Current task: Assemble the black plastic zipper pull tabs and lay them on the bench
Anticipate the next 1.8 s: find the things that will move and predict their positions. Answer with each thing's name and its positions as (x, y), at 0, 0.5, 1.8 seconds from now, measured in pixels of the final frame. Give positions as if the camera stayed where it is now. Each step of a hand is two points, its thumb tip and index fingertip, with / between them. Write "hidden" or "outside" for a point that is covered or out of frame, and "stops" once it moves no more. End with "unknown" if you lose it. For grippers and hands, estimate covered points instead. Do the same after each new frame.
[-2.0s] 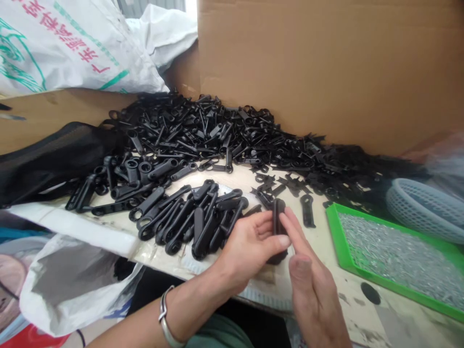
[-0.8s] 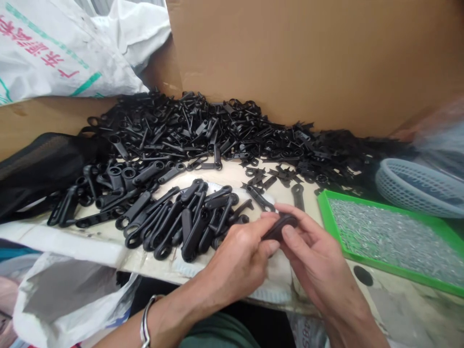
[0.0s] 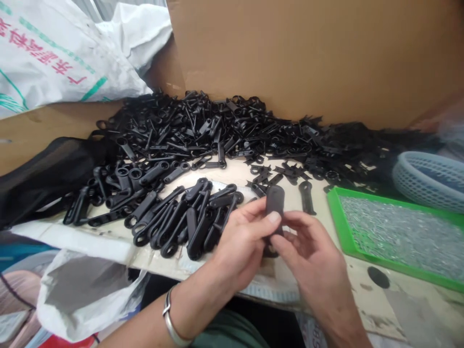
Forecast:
black plastic pull tab: (273, 217) (305, 237) (267, 222)
left hand: (290, 217)/(290, 205) (292, 253)/(295, 256) (258, 239)/(268, 220)
right hand: (272, 227)/(280, 216) (302, 241)/(300, 222) (288, 222)/(290, 209)

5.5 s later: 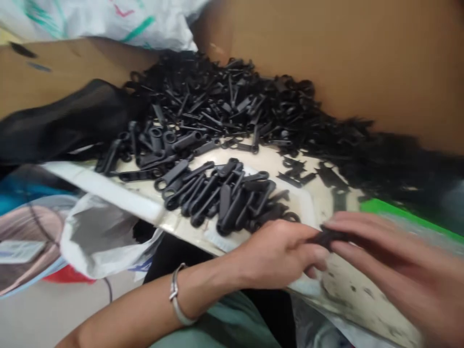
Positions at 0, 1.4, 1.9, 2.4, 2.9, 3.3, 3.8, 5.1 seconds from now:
black plastic pull tab: (328, 238) (293, 223) (293, 223) (293, 223) (293, 223) hidden hidden hidden
black plastic pull tab: (339, 200) (344, 203) (323, 221) (285, 205) (277, 200) (283, 209) (295, 219) (290, 214)
thin black plastic insert strip: hidden hidden hidden hidden hidden (335, 169) (343, 245) hidden
left hand: (334, 256)/(339, 279) (244, 187)/(252, 182) (313, 208)/(311, 191) (301, 210)/(282, 191) (285, 191)/(288, 186) (301, 203)/(305, 198) (312, 218)/(324, 212) (315, 229)/(323, 213)
right hand: (344, 242)/(336, 227) (350, 214)/(352, 214) (362, 236)/(344, 223) (306, 184)/(300, 186) (312, 169)/(315, 168) (344, 177)/(344, 182) (362, 214)/(341, 216) (306, 206)/(294, 198)

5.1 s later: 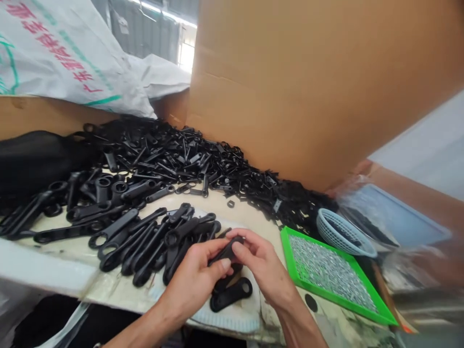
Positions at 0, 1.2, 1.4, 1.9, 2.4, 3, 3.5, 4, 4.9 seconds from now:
black plastic pull tab: (227, 252) (247, 245) (249, 242) (240, 234) (236, 232) (255, 236) (259, 242) (249, 229) (262, 258)
left hand: (237, 262)/(244, 247) (248, 237)/(257, 244) (253, 245)/(258, 246) (249, 233)/(251, 228) (245, 229)/(245, 236) (257, 247)/(258, 244) (251, 256)/(260, 245) (261, 234)/(259, 230) (267, 271)/(253, 284)
right hand: (231, 243)/(226, 238) (255, 234)/(252, 229) (258, 230)/(254, 222) (242, 245)/(243, 239) (235, 240)/(230, 244) (261, 225)/(258, 222) (251, 243)/(261, 234) (258, 236)/(252, 233) (271, 234)/(257, 250)

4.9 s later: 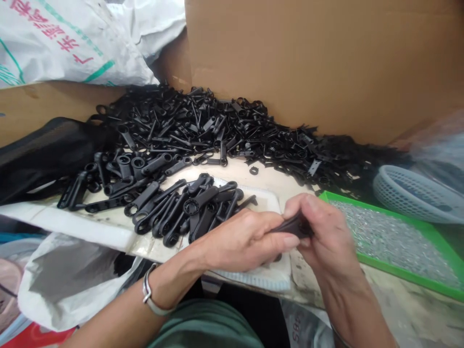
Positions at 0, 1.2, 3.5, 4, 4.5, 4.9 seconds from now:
black plastic pull tab: (291, 226) (265, 206) hidden hidden hidden (235, 204)
left hand: (298, 241)/(279, 253) (254, 211)/(266, 201) unknown
right hand: (305, 198)/(284, 217) (300, 213)/(293, 195) (328, 131)/(331, 129) (392, 131)/(396, 129) (371, 137)/(367, 138) (329, 121)/(320, 121)

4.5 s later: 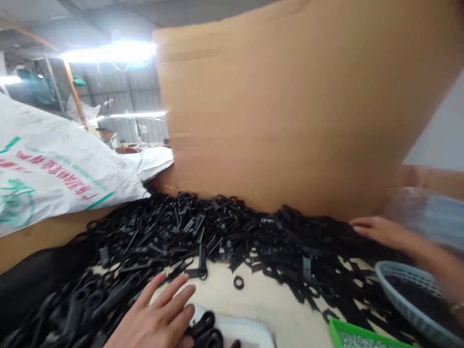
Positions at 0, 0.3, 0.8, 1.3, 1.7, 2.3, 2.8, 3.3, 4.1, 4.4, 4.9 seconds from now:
left hand: (192, 331)/(191, 317) outside outside outside outside outside outside outside outside outside outside
right hand: (347, 227)/(344, 228) (292, 225)/(285, 223) unknown

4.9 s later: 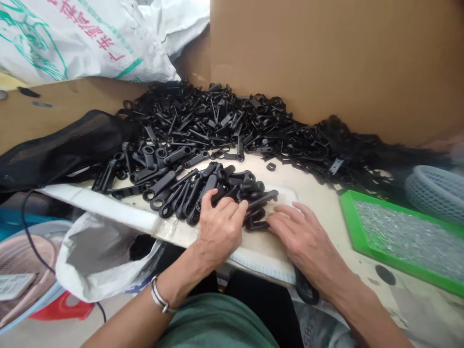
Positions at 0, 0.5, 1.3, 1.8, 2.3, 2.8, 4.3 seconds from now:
black plastic pull tab: (258, 225) (271, 247) (274, 253) (273, 253) (274, 257) stops
black plastic pull tab: (304, 283) (304, 283) (304, 283) (304, 283) (302, 269) (294, 270) (296, 269)
black plastic pull tab: (254, 217) (243, 241) (264, 271) (259, 259) (258, 255) stops
black plastic pull tab: hidden hidden hidden hidden hidden (243, 272) (237, 243)
left hand: (241, 211)/(249, 205) (217, 261)/(230, 248) (239, 249)/(262, 243) (249, 254)/(259, 252) (237, 226)/(233, 230) (219, 264)/(224, 258) (255, 289)/(264, 273)
right hand: (279, 226)/(270, 226) (275, 258)/(279, 263) (281, 289)/(279, 271) (266, 279)/(278, 265) (314, 302)/(312, 276) (310, 306)/(304, 269) (311, 291)/(304, 280)

